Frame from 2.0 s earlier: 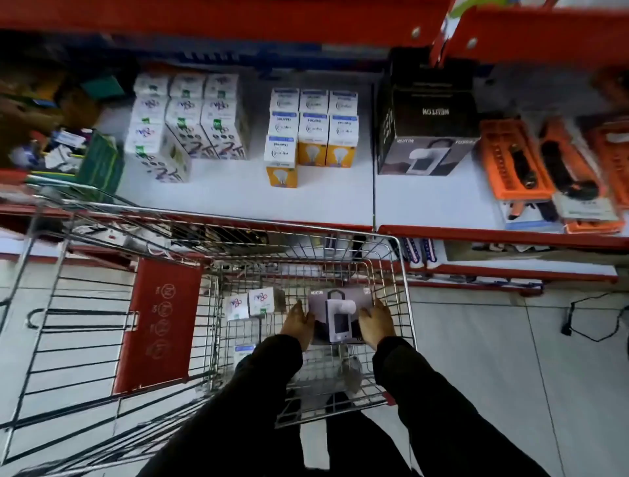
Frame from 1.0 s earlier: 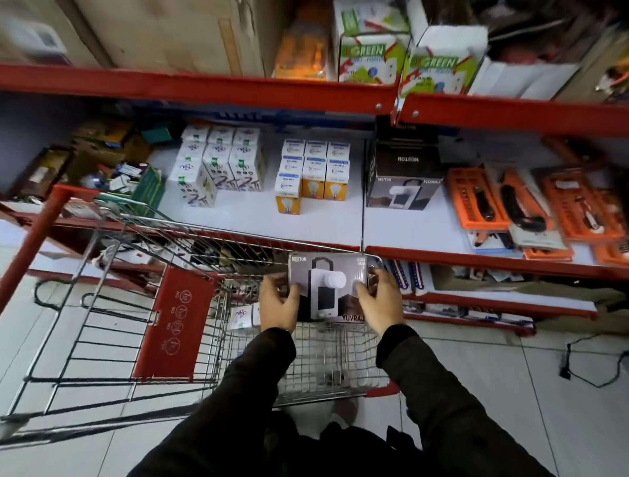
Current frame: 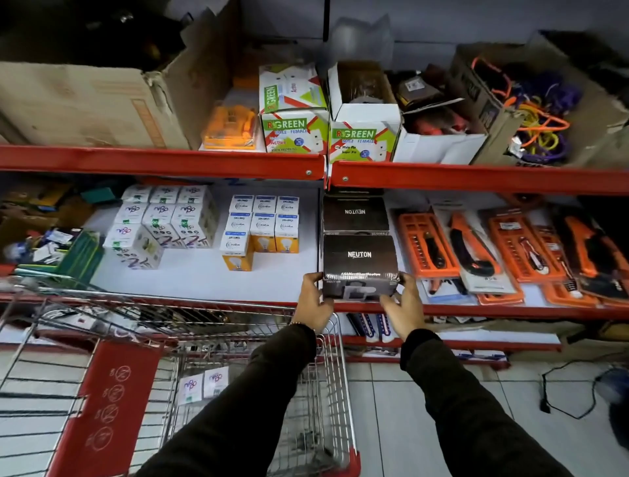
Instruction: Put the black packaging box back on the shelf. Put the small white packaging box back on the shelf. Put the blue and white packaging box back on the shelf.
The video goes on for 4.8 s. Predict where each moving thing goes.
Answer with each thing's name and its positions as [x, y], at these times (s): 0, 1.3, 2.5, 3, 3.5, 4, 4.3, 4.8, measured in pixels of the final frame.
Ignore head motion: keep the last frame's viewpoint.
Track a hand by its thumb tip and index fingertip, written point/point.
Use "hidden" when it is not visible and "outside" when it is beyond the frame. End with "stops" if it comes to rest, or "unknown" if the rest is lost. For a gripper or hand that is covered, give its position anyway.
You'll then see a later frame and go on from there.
small white box with colourful logo: [191, 388] [191, 387] [138, 319] [153, 255] [159, 251] [153, 251] stops
small white box with colourful logo: [216, 382] [215, 380] [170, 315] [180, 254] [184, 250] stops
left hand: [329, 303]/[326, 278] [188, 398]/[188, 365] [113, 340]/[131, 297] [130, 259]/[147, 234] [136, 251]/[152, 225] [140, 308]/[151, 283] [167, 384]/[176, 360] [191, 465]/[203, 425]
right hand: [381, 299]/[393, 275] [213, 386]/[221, 352] [148, 343]/[155, 296] [167, 270]/[170, 237] [175, 257]/[178, 236] [171, 303]/[174, 281] [189, 376]/[195, 348] [220, 452]/[225, 429]

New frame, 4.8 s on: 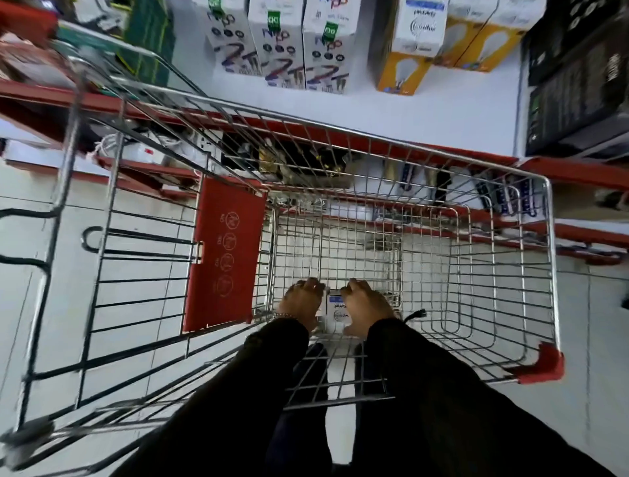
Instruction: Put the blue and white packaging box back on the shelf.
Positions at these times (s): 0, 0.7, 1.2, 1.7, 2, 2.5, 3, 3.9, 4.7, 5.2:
small white box with colourful logo: [278, 41] [278, 41] [278, 41] [278, 41] [278, 41] [278, 41] [278, 41] [278, 41] [279, 25] [278, 14]
small white box with colourful logo: [329, 45] [329, 45] [329, 45] [329, 45] [329, 45] [329, 45] [329, 45] [329, 45] [330, 24] [328, 18]
blue and white bulb box: [316, 305] [361, 255] [489, 149] [492, 54] [479, 75] [499, 46] [461, 66] [464, 46] stops
blue and white bulb box: [339, 306] [398, 263] [550, 160] [547, 49] [519, 80] [524, 72] [502, 80] [511, 50] stops
left hand: [315, 320]/[321, 285] [361, 269]/[364, 234] [501, 165]/[502, 114] [483, 72]/[493, 33] [472, 84]/[495, 29] [477, 58]/[473, 32] [465, 58]/[458, 90] [465, 29]/[460, 80] [282, 50]/[242, 44] [278, 3]/[284, 49]
right hand: [348, 314]/[346, 292] [397, 292]/[400, 239] [543, 196]/[558, 120] [554, 75]/[574, 7] [519, 106]/[534, 25] [564, 75]/[584, 43] [523, 79]/[495, 101] [538, 41]/[502, 76] [330, 6]/[331, 23] [329, 15]/[331, 28]

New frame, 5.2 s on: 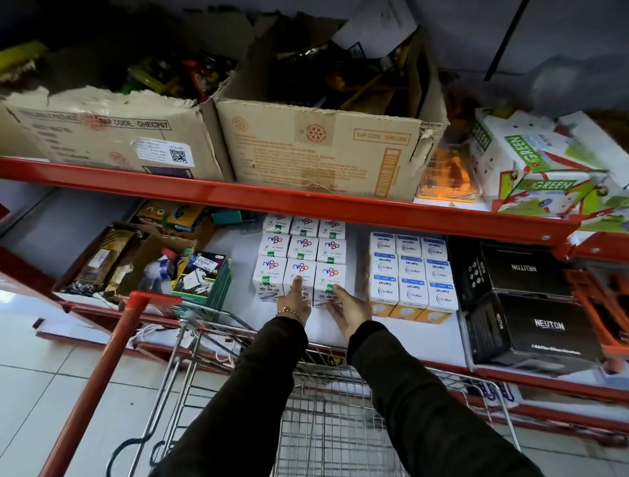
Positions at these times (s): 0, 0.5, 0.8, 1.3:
left hand: [301, 277]/[301, 292] [306, 287]/[309, 300] [364, 327]/[363, 326] [526, 354]/[519, 351]
right hand: [331, 289]/[332, 294] [351, 292]/[347, 298] [444, 346]/[428, 349] [610, 367]/[590, 361]

